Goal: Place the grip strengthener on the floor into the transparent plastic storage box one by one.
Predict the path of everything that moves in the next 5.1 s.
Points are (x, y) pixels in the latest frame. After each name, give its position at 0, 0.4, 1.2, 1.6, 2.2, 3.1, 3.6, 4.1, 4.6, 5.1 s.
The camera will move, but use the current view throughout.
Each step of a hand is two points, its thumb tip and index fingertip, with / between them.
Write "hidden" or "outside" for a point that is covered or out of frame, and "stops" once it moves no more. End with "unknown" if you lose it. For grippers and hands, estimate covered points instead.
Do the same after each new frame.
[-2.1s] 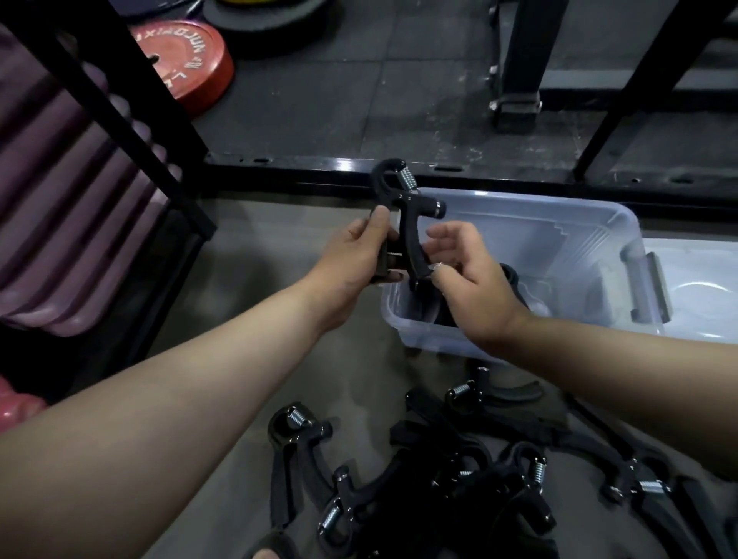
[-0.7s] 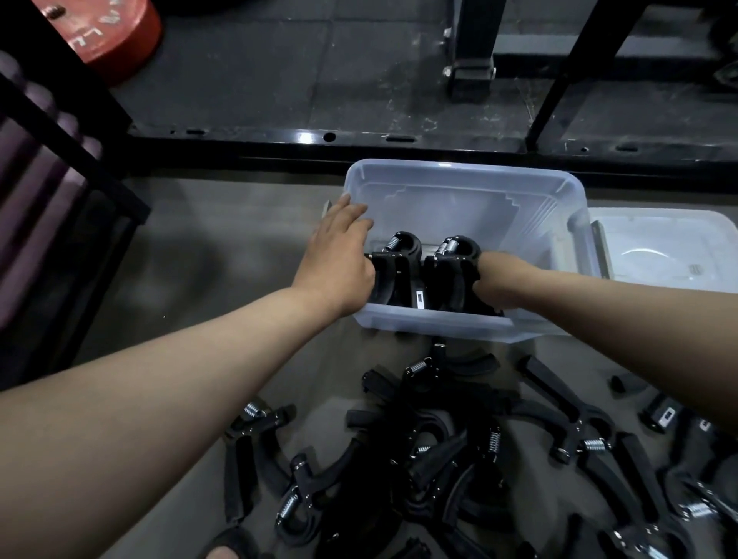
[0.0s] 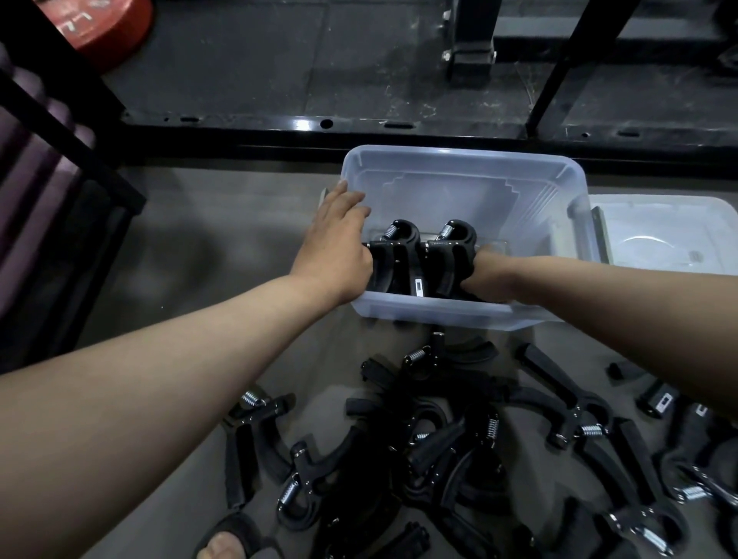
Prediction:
black grip strengthener: (451, 256) (452, 255) (452, 256) (460, 238) (451, 251) stops
black grip strengthener: (250, 426) (250, 426) (250, 426) (250, 426) (250, 426) (254, 431) (273, 415) (252, 345) (236, 236) (401, 211)
left hand: (354, 237)/(364, 200) (354, 237)/(363, 200) (355, 238)/(363, 200) (345, 232)/(344, 186) (293, 273)/(290, 245) (269, 430)/(233, 383) (291, 435)/(239, 408) (264, 332)/(282, 341) (236, 246)/(295, 226) (338, 200)/(354, 201)
right hand: (469, 283)/(470, 284) (468, 291)/(463, 293) (449, 293)/(463, 276) (405, 249)/(423, 231) (311, 278)/(317, 232) (310, 273)/(318, 226) (311, 272)/(318, 227) (310, 272)/(317, 227) (304, 245)/(293, 238) (429, 213)/(438, 236)

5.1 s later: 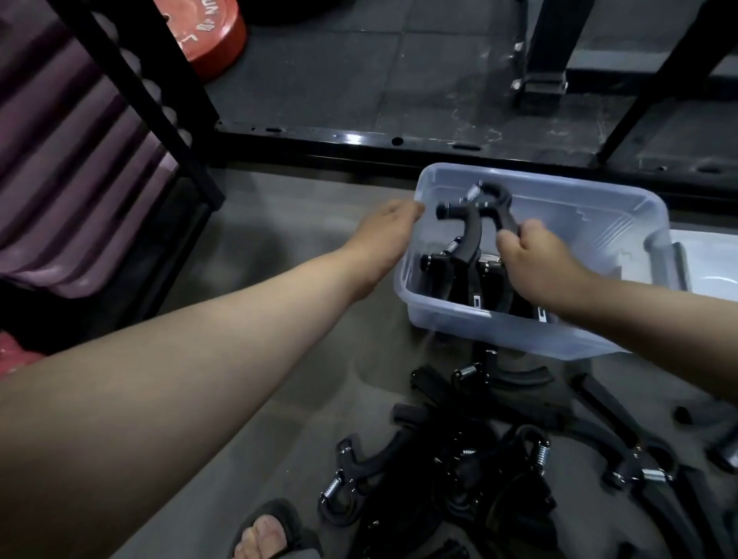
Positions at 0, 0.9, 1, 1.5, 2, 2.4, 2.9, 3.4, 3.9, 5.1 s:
black grip strengthener: (482, 225) (459, 262) (457, 263) (456, 263) (457, 264) (467, 288) stops
black grip strengthener: (489, 378) (489, 378) (489, 378) (489, 378) (489, 378) (489, 378) (486, 385) (479, 380) (509, 302) (510, 277)
left hand: (417, 210)/(430, 214) (414, 237)/(413, 198) (413, 238)/(414, 198) (414, 236)/(415, 198) (411, 241)/(415, 193) (413, 254)/(427, 215) (415, 270)/(422, 223) (411, 270)/(420, 224) (411, 269)/(420, 221) (413, 246)/(420, 212)
right hand: (502, 230)/(507, 254) (468, 287)/(494, 265) (466, 289)/(490, 264) (467, 284)/(489, 264) (467, 273)/(478, 262) (451, 288)/(450, 274) (499, 397)/(473, 377) (501, 412)/(488, 363) (541, 311)/(511, 320) (525, 287)/(531, 300)

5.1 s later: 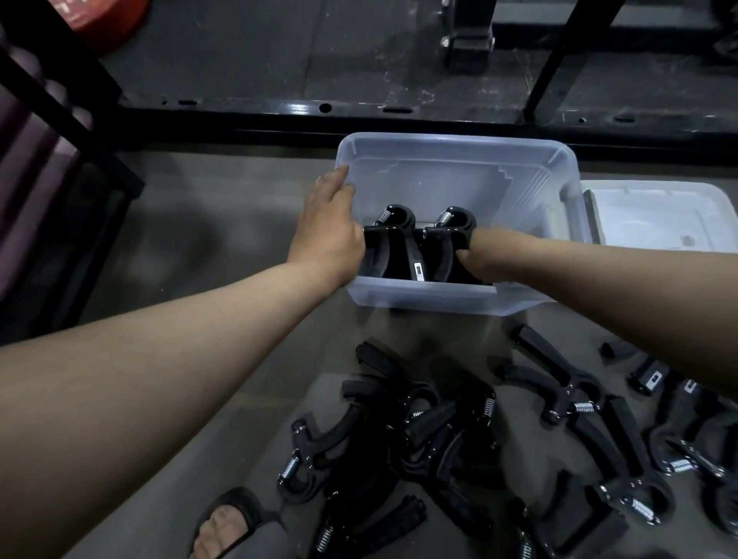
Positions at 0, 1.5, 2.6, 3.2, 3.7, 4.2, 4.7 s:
black grip strengthener: (465, 415) (453, 445) (431, 240) (431, 247) (418, 207) (396, 245) (390, 248)
left hand: (341, 216)/(347, 180) (331, 247)/(347, 211) (336, 235)/(351, 198) stops
right hand: (461, 247)/(468, 260) (426, 445)/(401, 411) (467, 232)/(463, 241) (451, 294)/(447, 242) (424, 202)/(427, 207) (415, 252)/(425, 270) (400, 266)/(419, 253)

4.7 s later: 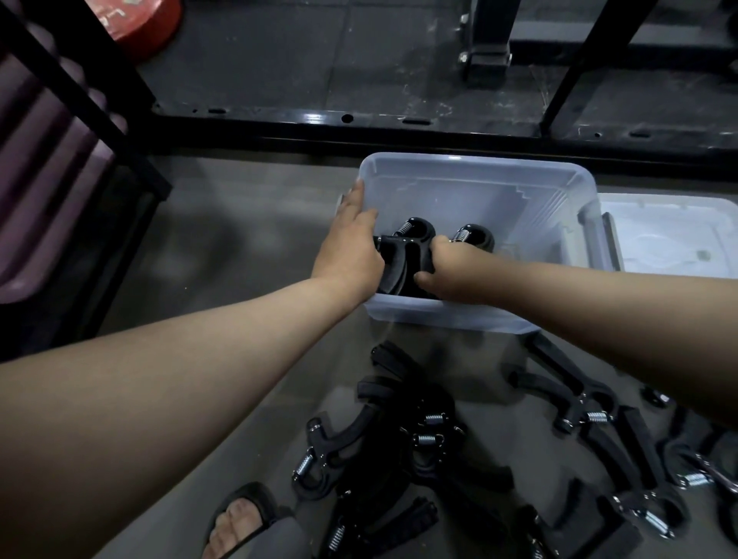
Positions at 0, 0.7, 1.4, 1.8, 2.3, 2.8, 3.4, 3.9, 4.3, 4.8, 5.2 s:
black grip strengthener: (415, 392) (415, 392) (415, 392) (415, 392) (416, 400) (423, 400) (443, 412) (448, 386) (498, 245) (471, 256) (472, 257)
left hand: (361, 238)/(374, 205) (361, 239)/(376, 211) (373, 238)/(379, 219) (391, 271)/(387, 246) (389, 269)/(375, 234) (388, 269)/(378, 237) (388, 270)/(378, 239) (387, 269)/(376, 236) (387, 234)/(380, 211) (387, 241)/(381, 217) (388, 243)/(383, 216)
right hand: (418, 271)/(436, 259) (445, 244)/(447, 259) (446, 250)/(447, 258) (443, 263)/(442, 261) (462, 443)/(411, 404) (436, 423)/(392, 414) (463, 399)/(426, 389) (478, 373)/(449, 383) (499, 258)/(497, 257) (493, 272)/(498, 267) (482, 273)/(499, 260)

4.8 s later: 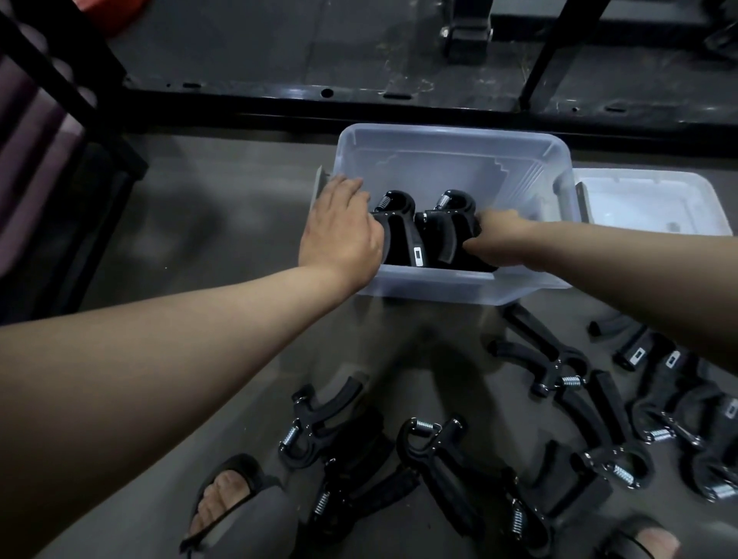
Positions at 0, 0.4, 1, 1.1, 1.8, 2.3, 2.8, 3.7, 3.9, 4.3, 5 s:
black grip strengthener: (450, 226) (450, 227) (490, 227) stops
black grip strengthener: (549, 360) (549, 360) (549, 360) (549, 360) (549, 360) (547, 354) (582, 369) (545, 194) (552, 175) (471, 166) (410, 218)
left hand: (366, 212)/(360, 188) (367, 214)/(363, 188) (452, 250)/(442, 239) (468, 247)/(445, 249) (530, 268)/(520, 235) (575, 254)/(571, 224) (574, 255)/(573, 222) (488, 159)/(511, 188) (536, 169)/(538, 185) (474, 145)/(490, 145) (391, 217)/(388, 210)
right hand: (471, 243)/(477, 239) (462, 245)/(478, 232) (528, 254)/(520, 248) (541, 266)/(537, 263) (566, 291)/(543, 255) (515, 366)/(519, 307) (546, 375)/(549, 331) (593, 188)/(570, 200) (574, 176)/(551, 187) (601, 217)/(588, 224) (610, 274)/(603, 265)

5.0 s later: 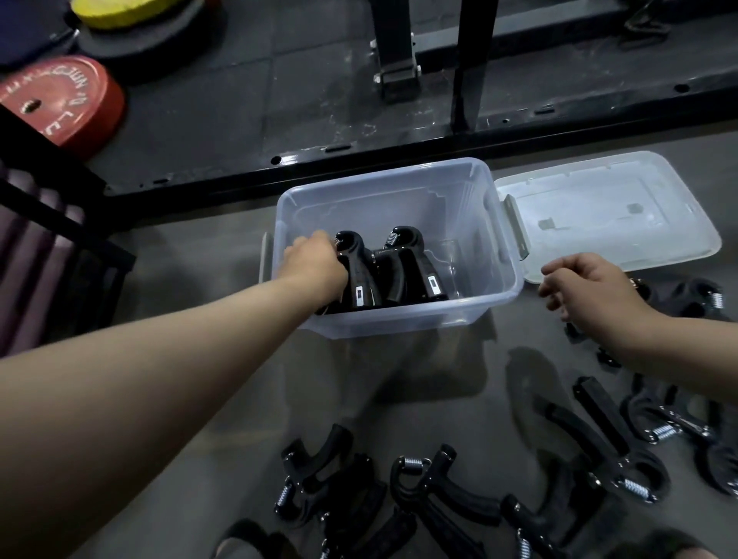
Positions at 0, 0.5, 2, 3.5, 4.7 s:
black grip strengthener: (348, 265) (347, 263) (331, 258) stops
black grip strengthener: (613, 447) (613, 447) (569, 412) (510, 238) (405, 257)
left hand: (331, 268)/(332, 259) (336, 281)/(322, 262) (522, 271)/(513, 224) (475, 234)/(486, 266) (397, 268)/(377, 269)
right hand: (553, 278)/(543, 272) (542, 319)/(535, 316) (568, 411)/(526, 369) (523, 255)/(487, 264) (474, 272)/(462, 235)

